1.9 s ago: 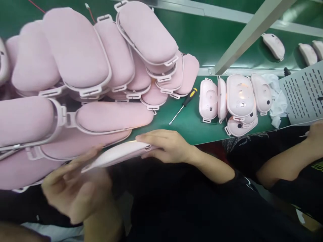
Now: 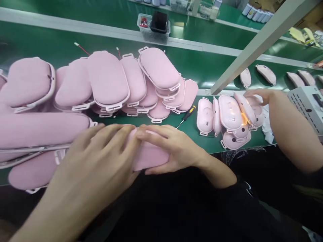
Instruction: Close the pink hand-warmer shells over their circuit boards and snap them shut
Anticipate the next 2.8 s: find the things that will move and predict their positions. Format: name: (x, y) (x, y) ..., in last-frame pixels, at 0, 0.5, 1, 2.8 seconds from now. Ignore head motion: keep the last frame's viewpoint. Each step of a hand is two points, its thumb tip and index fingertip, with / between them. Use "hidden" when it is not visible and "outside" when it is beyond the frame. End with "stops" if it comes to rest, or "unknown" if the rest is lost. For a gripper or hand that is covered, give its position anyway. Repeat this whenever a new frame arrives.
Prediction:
pink oval hand warmer: (141, 149) (134, 163) (138, 159) (146, 157)
left hand: (140, 161)/(142, 137) (150, 176)/(141, 146) (159, 168)/(153, 147) unknown
right hand: (142, 173)/(133, 134) (160, 176)/(146, 147) (166, 166)/(151, 143) (168, 155)/(157, 148)

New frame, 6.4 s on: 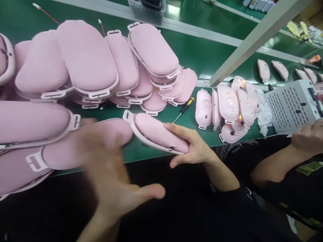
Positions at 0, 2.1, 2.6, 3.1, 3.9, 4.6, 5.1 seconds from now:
pink oval hand warmer: (157, 134) (131, 152) (156, 139) (168, 143) (156, 138) (154, 136) (162, 136)
right hand: (166, 173)/(158, 127) (167, 153)/(155, 138) (172, 143)/(167, 129) (169, 153)/(163, 137) (147, 153)/(138, 147) (163, 141)/(157, 136) (182, 139)/(174, 133)

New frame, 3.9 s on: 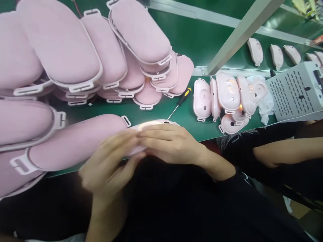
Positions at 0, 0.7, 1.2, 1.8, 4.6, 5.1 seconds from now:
pink oval hand warmer: (151, 134) (150, 132) (158, 132) hidden hidden hidden
pink oval hand warmer: (73, 143) (73, 143) (73, 143) (113, 163) (174, 141) (156, 158)
left hand: (143, 146)/(147, 135) (151, 137)/(152, 127) unknown
right hand: (144, 151)/(133, 144) (160, 137)/(153, 131) (180, 134)/(171, 128) (163, 156)/(148, 129) (178, 154)/(170, 140) (149, 177)/(140, 165)

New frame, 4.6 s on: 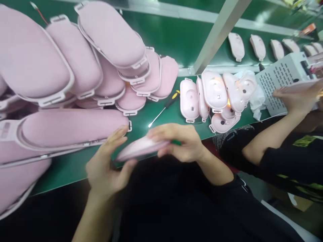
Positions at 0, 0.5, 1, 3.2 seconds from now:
pink oval hand warmer: (144, 147) (122, 169) (102, 173) hidden
pink oval hand warmer: hidden hidden (60, 128) (44, 175)
left hand: (139, 154)/(131, 137) (127, 168)/(126, 153) (91, 179)/(88, 180) (99, 178)/(64, 149)
right hand: (152, 160)/(144, 144) (120, 188)/(111, 175) (93, 175)/(87, 174) (108, 196)/(84, 147)

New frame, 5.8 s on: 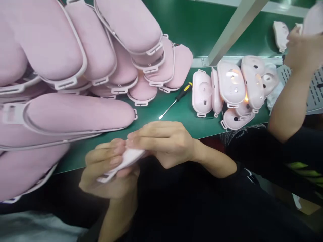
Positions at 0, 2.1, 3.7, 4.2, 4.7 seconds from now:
pink oval hand warmer: hidden (117, 158) (104, 156) (122, 150) (139, 144)
left hand: (125, 164)/(115, 156) (118, 162)/(109, 135) unknown
right hand: (140, 141)/(118, 146) (129, 193)/(89, 131) (118, 149)/(110, 145) (137, 148)/(127, 137) (144, 151)/(135, 125)

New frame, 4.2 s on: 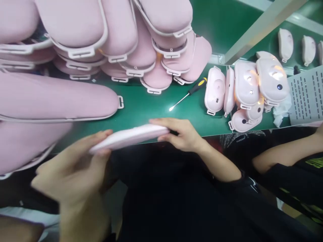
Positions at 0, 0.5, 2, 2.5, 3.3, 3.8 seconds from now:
pink oval hand warmer: (131, 137) (152, 132) (187, 131) (179, 129) (279, 60) (279, 60)
pink oval hand warmer: hidden hidden hidden (59, 104) (4, 81) (76, 150)
right hand: (148, 137)/(138, 124) (158, 140)/(153, 112) (179, 135)/(179, 129) (174, 135)/(173, 128) (205, 100)/(213, 75) (138, 168)/(115, 139)

